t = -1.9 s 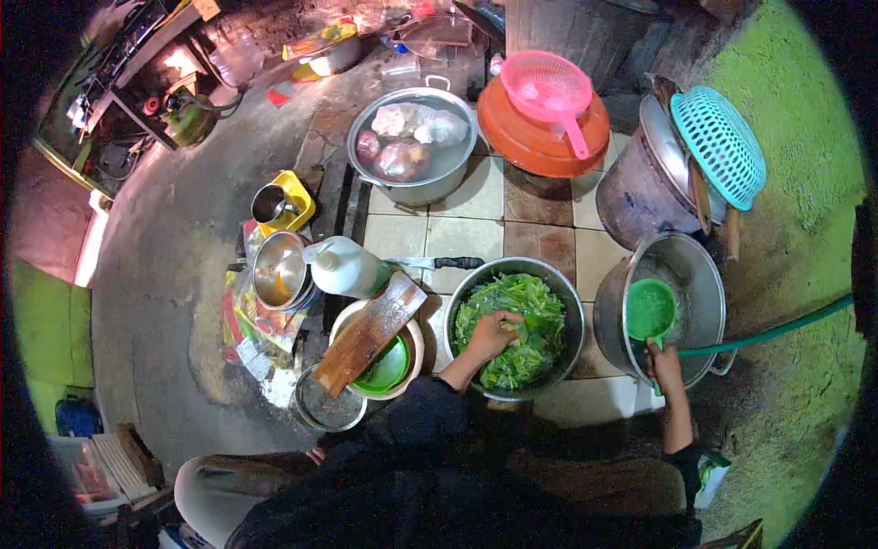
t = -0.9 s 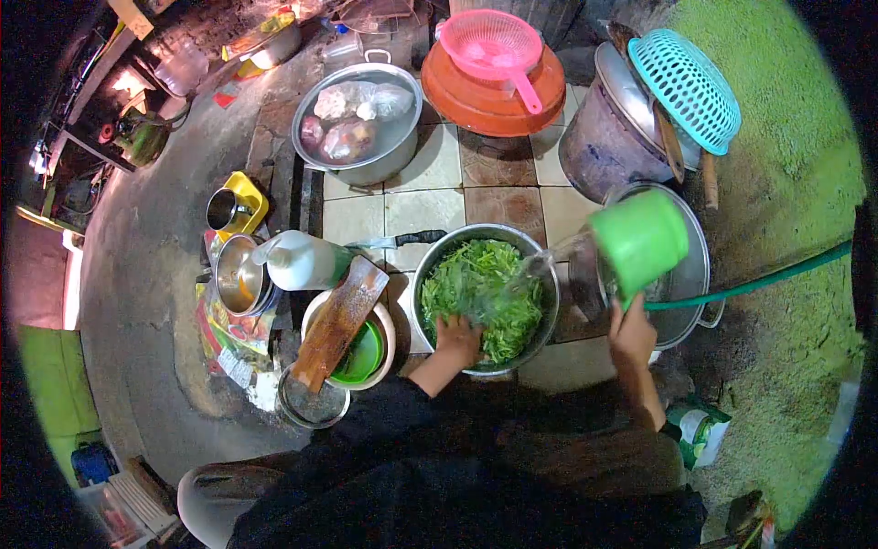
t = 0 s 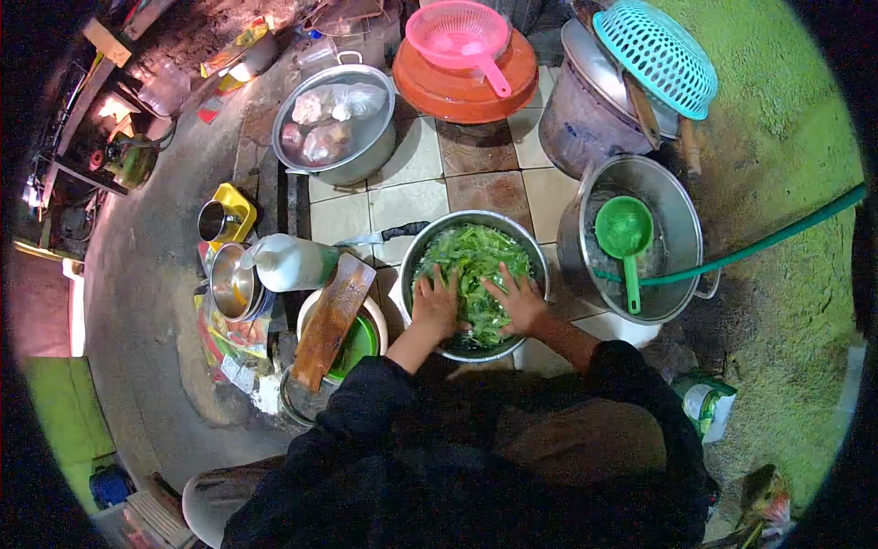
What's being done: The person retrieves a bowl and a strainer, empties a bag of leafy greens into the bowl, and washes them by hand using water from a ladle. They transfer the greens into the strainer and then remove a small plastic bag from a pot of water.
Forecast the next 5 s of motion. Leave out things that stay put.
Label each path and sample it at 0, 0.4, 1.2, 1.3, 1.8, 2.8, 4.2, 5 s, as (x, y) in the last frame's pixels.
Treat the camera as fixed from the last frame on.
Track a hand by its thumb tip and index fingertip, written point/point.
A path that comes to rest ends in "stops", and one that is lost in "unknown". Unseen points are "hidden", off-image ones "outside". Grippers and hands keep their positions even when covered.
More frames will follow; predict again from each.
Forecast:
turquoise plastic colander: (657, 58) (657, 58) (657, 58) (657, 58) (657, 58) (673, 37) (436, 217) (366, 326)
chopped leafy greens: (475, 283) (475, 289) (480, 301) (483, 302) (486, 305) (487, 304) (490, 326) (490, 301)
left hand: (464, 323)/(453, 270) (459, 311)/(465, 293) (480, 340)/(478, 292) (476, 340)/(478, 301) (466, 319)/(468, 324) (483, 308)/(493, 304) (357, 248)/(370, 243) (313, 372)/(306, 368)
right hand: (501, 326)/(490, 283) (506, 315)/(500, 300) (496, 335)/(490, 285) (500, 335)/(494, 291) (574, 239)/(574, 233) (700, 75)/(698, 33) (531, 254)/(523, 239) (507, 307)/(495, 283)

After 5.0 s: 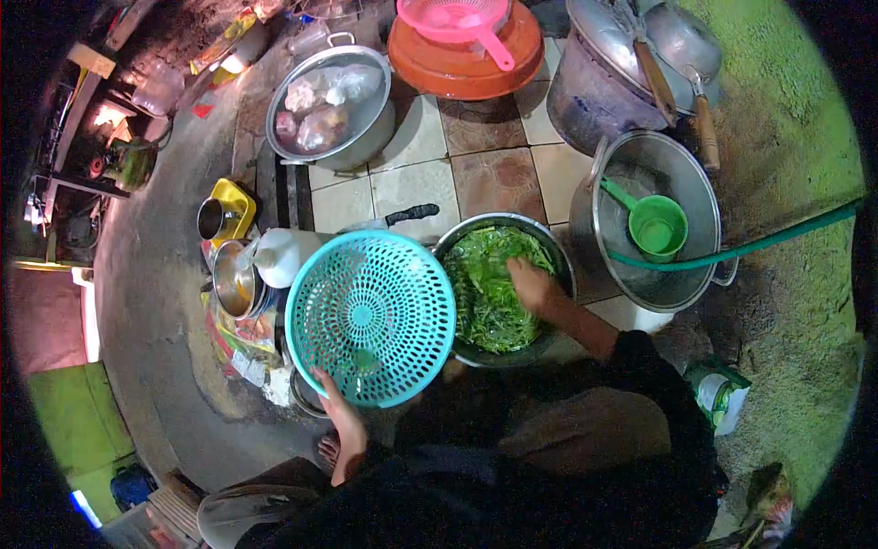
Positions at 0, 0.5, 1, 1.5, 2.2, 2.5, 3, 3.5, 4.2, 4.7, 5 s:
turquoise plastic colander: (370, 318) (375, 310) (397, 310) (404, 313) (398, 317) (400, 315) (411, 317) stops
chopped leafy greens: (499, 288) (501, 288) (485, 278) (383, 320) (390, 319) (392, 316) (401, 318) (412, 318) stops
left hand: (318, 371)/(312, 364) (325, 363)/(326, 353) (340, 356)/(352, 346) (352, 361)/(378, 345) (345, 366)/(358, 353) (346, 364)/(361, 355) (354, 364)/(368, 353) (360, 364)/(380, 353) (355, 365)/(372, 352) (357, 365)/(377, 353) (358, 363)/(380, 353)
right hand: (517, 293)/(505, 268) (511, 298)/(505, 270) (521, 285)/(518, 251) (447, 321)/(411, 310) (478, 319)/(469, 297) (513, 295)/(505, 285) (520, 268)/(511, 232) (464, 314)/(440, 281) (500, 335)/(487, 314) (534, 290)/(523, 273) (447, 323)/(442, 287)

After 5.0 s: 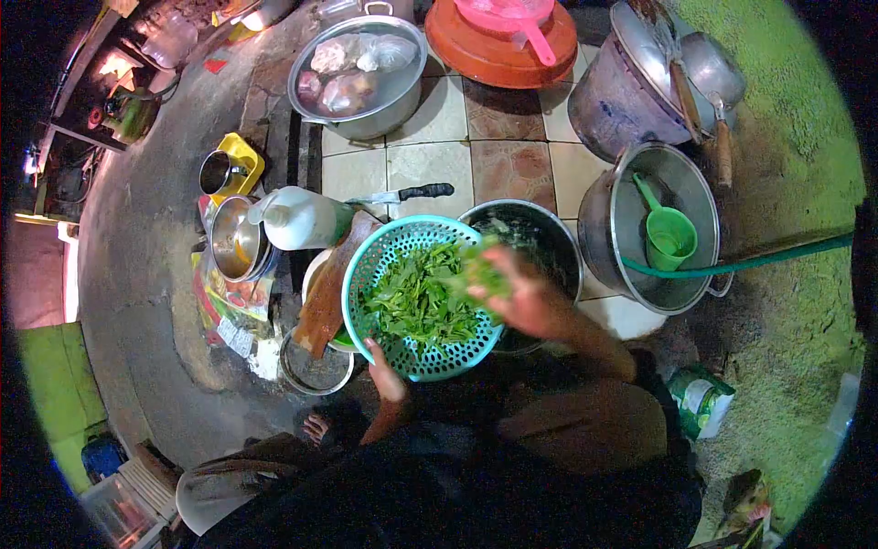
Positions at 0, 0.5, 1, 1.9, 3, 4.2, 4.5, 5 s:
turquoise plastic colander: (424, 298) (425, 298) (426, 298) (418, 299) (419, 298) (404, 298) stops
chopped leafy greens: (425, 292) (425, 296) (426, 297) (420, 295) (415, 293) stops
left hand: (366, 338)/(387, 328) (368, 341)/(392, 332) (368, 344)/(390, 333) (361, 344)/(376, 330) (369, 347)/(391, 330) (355, 351)/(370, 336) unknown
right hand: (478, 298)/(476, 261) (510, 268)/(512, 245) (499, 289)/(496, 274) (503, 306)/(504, 282) (443, 336)/(429, 293) (496, 313)/(508, 307) (476, 337)/(491, 329) (521, 268)/(527, 256)

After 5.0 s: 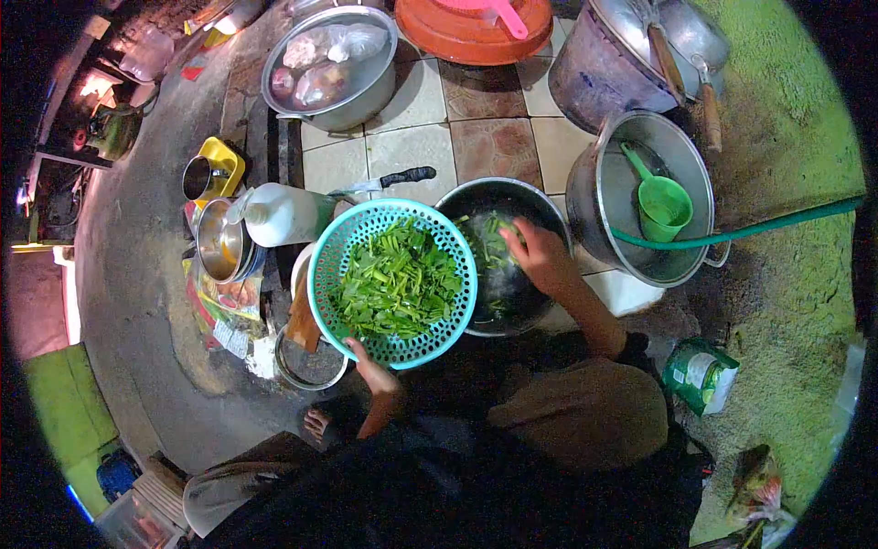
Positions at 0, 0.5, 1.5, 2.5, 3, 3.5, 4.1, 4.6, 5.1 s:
turquoise plastic colander: (392, 284) (395, 284) (376, 278) (383, 282) (384, 282) (387, 281) (385, 279) (374, 264) (381, 258)
chopped leafy greens: (397, 280) (398, 281) (381, 275) (383, 282) (387, 279) (391, 279) (389, 277) (379, 265) (384, 261)
left hand: (345, 341)/(363, 327) (344, 341)/(359, 326) (332, 339)/(351, 320) (340, 340)/(360, 321) (336, 339)/(352, 326) (340, 339)/(360, 322) (337, 336)/(354, 321) (329, 325)/(343, 310) (333, 317)/(347, 301)
right hand: (504, 247)/(510, 233) (467, 247)/(454, 226) (470, 318)/(474, 312) (429, 275)/(422, 259) (476, 251)/(476, 246) (487, 228)/(468, 217) (507, 234)/(502, 224) (471, 297)/(474, 291) (483, 296)/(485, 293)

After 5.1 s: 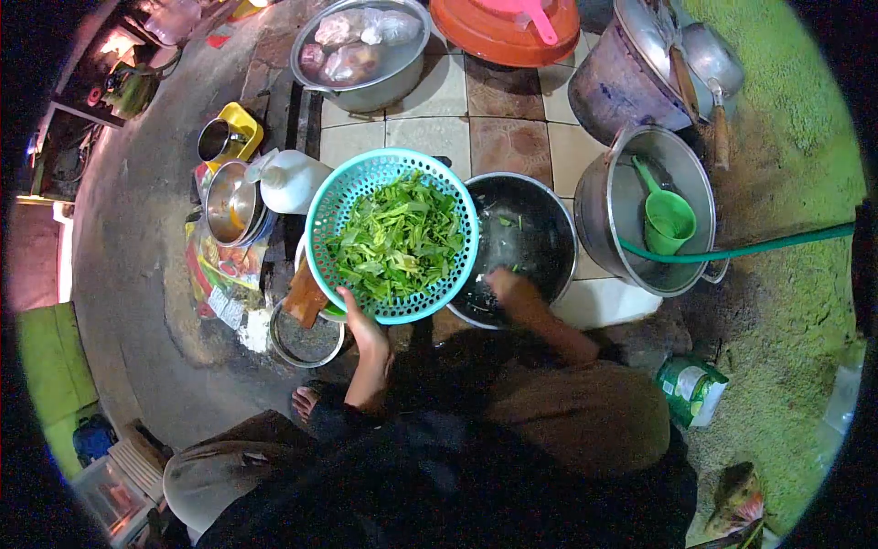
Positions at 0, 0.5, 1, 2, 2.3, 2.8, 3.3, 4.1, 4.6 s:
turquoise plastic colander: (392, 236) (423, 194) (397, 169) (421, 184) (413, 182) (411, 190) (411, 190) (419, 178) (404, 178)
chopped leafy greens: (395, 239) (417, 209) (403, 178) (425, 195) (418, 193) (415, 199) (414, 199) (422, 188) (409, 187)
left hand: (339, 288)/(352, 277) (358, 238)/(391, 229) (343, 218)/(376, 208) (357, 223)/(393, 216) (352, 225)/(386, 217) (348, 228)/(384, 221) (348, 229)/(384, 220) (353, 217)/(388, 210) (341, 219)/(375, 208)
right hand: (488, 285)/(489, 283) (419, 210)/(428, 185) (504, 274)/(503, 266) (522, 165)/(526, 158) (486, 222)/(497, 208) (486, 270)/(487, 278) (455, 247)/(444, 259) (516, 169)/(513, 163) (506, 215)/(499, 224)

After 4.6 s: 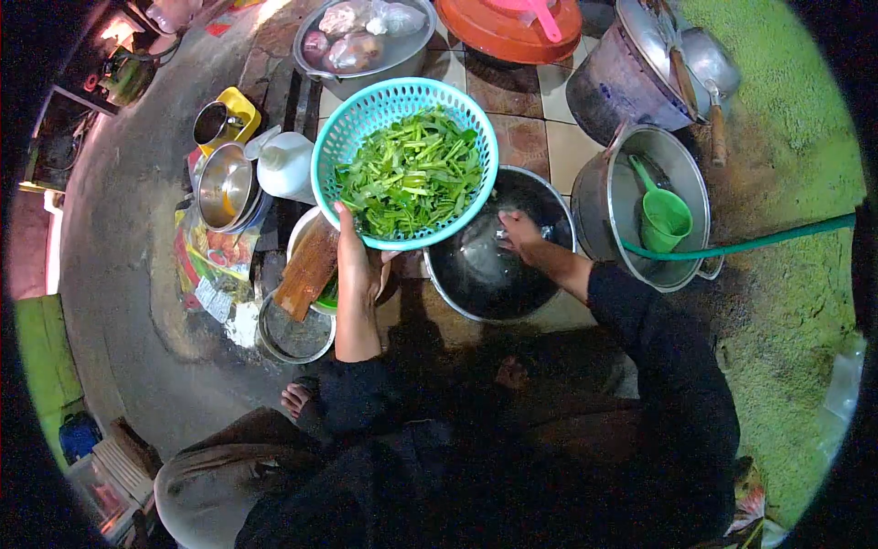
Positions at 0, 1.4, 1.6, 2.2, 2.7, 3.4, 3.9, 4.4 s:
turquoise plastic colander: (405, 163) (444, 174) (424, 160) (414, 134) (420, 148) (417, 151) (411, 153) (434, 158)
chopped leafy greens: (410, 173) (448, 185) (429, 170) (419, 144) (425, 158) (422, 160) (415, 163) (439, 168)
left hand: (340, 202)/(374, 194) (376, 206)/(407, 205) (360, 193)/(394, 191) (343, 166)/(380, 170) (355, 177)/(386, 180) (354, 183)/(388, 184) (350, 187)/(380, 187) (375, 187)/(404, 187)
right hand: (503, 209)/(496, 218) (533, 177)/(531, 167) (524, 251)/(529, 238) (480, 211)/(476, 214) (514, 179)/(513, 189) (534, 137)/(529, 140) (472, 229)/(482, 232) (495, 94)/(475, 88)

